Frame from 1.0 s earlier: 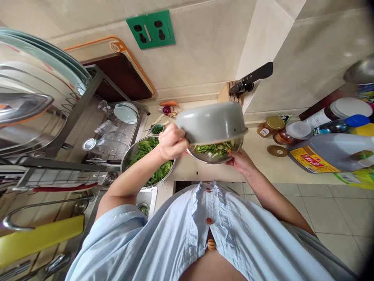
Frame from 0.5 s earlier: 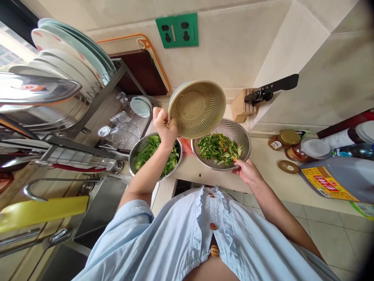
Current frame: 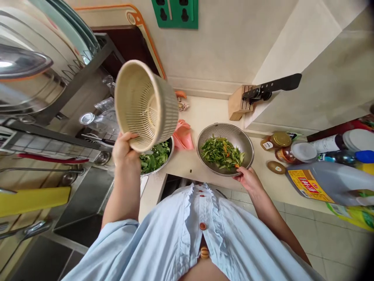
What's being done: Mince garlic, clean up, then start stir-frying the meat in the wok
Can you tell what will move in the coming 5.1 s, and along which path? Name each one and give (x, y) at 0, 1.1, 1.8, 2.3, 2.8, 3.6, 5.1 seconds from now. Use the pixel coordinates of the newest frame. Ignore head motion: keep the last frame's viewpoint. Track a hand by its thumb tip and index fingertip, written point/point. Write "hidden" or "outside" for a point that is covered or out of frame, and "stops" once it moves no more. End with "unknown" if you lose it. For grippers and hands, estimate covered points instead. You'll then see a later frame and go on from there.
beige plastic colander basket: (146, 107) outside (99, 204) (105, 200) (109, 196) hidden (97, 209)
steel colander of sliced green vegetables and carrot: (225, 149) (213, 149) stops
chrome faucet lever: (37, 228) (37, 228) (37, 228) (38, 226) (24, 237) stops
left hand: (138, 136)/(129, 128) outside (34, 236)/(39, 235) (26, 226)/(34, 219) (34, 253)/(46, 251) (61, 246)/(69, 242) (108, 205)/(112, 201)
right hand: (235, 169)/(237, 166) (164, 200)/(172, 189) (111, 207)/(111, 201) (115, 202)/(117, 195) (121, 198)/(121, 194) unknown

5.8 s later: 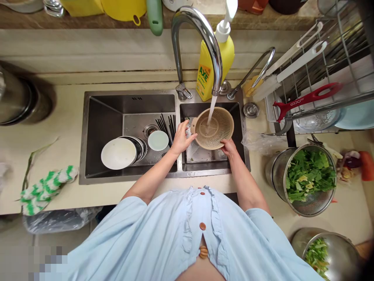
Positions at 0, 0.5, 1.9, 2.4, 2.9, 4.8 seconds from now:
beige plastic colander basket: (213, 128) (219, 135) hidden hidden (152, 162) hidden
left hand: (197, 134)/(190, 120) (185, 99)/(187, 104) (174, 144)/(168, 142) (109, 195)/(109, 191) (25, 191)/(33, 183) (88, 214)/(100, 205)
right hand: (220, 142)/(221, 135) (230, 144)/(233, 131) unknown

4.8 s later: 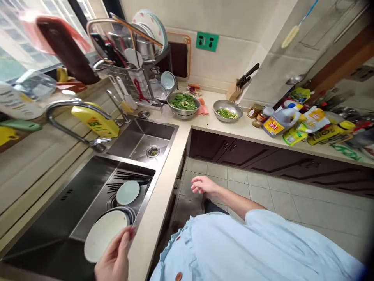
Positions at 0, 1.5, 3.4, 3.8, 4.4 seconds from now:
steel colander of sliced green vegetables and carrot: (227, 111) (227, 111) (220, 102) (203, 103) (185, 104)
steel bowl of leafy greens: (183, 104) (183, 104) hidden (168, 90) (164, 93)
left hand: (126, 240)/(129, 230) (148, 142)/(145, 145) unknown
right hand: (192, 185)/(191, 183) (174, 132)/(170, 132) (225, 113)/(225, 111) unknown

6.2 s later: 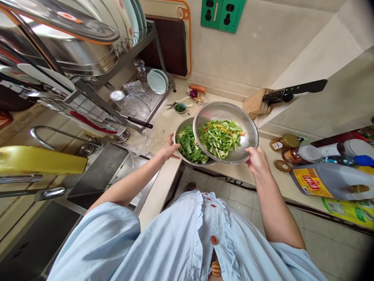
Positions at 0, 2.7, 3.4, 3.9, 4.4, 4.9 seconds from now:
steel colander of sliced green vegetables and carrot: (225, 133) outside hidden outside outside outside
left hand: (181, 146)/(178, 135) outside unknown

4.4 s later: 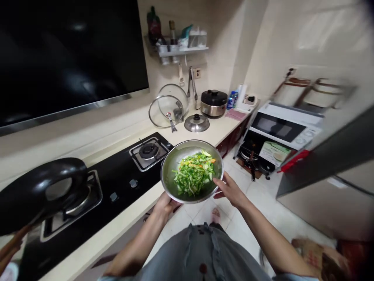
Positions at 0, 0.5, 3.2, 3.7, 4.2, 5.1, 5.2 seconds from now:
steel colander of sliced green vegetables and carrot: (192, 171) (194, 131) hidden hidden hidden hidden hidden
left hand: (182, 184)/(184, 179) (189, 144)/(189, 142) unknown
right hand: (212, 177)/(213, 173) (207, 130)/(206, 130) unknown

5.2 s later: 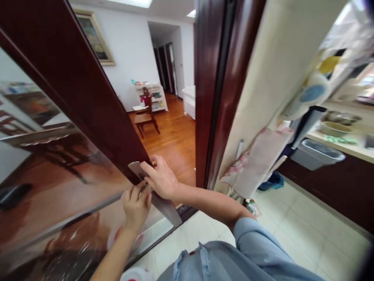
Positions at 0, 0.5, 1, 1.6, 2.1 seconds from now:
sliding glass door with dark red frame: (70, 156) (153, 124) (180, 124) (172, 118) (170, 117)
left hand: (150, 191)/(154, 187) (189, 165)/(194, 163) (208, 155)/(209, 153) (203, 155)/(208, 155) (210, 157)/(210, 158)
right hand: (146, 178)/(141, 168) (197, 156)/(196, 150) (270, 169)/(267, 165) (309, 104)/(306, 103) (326, 95)/(325, 98)

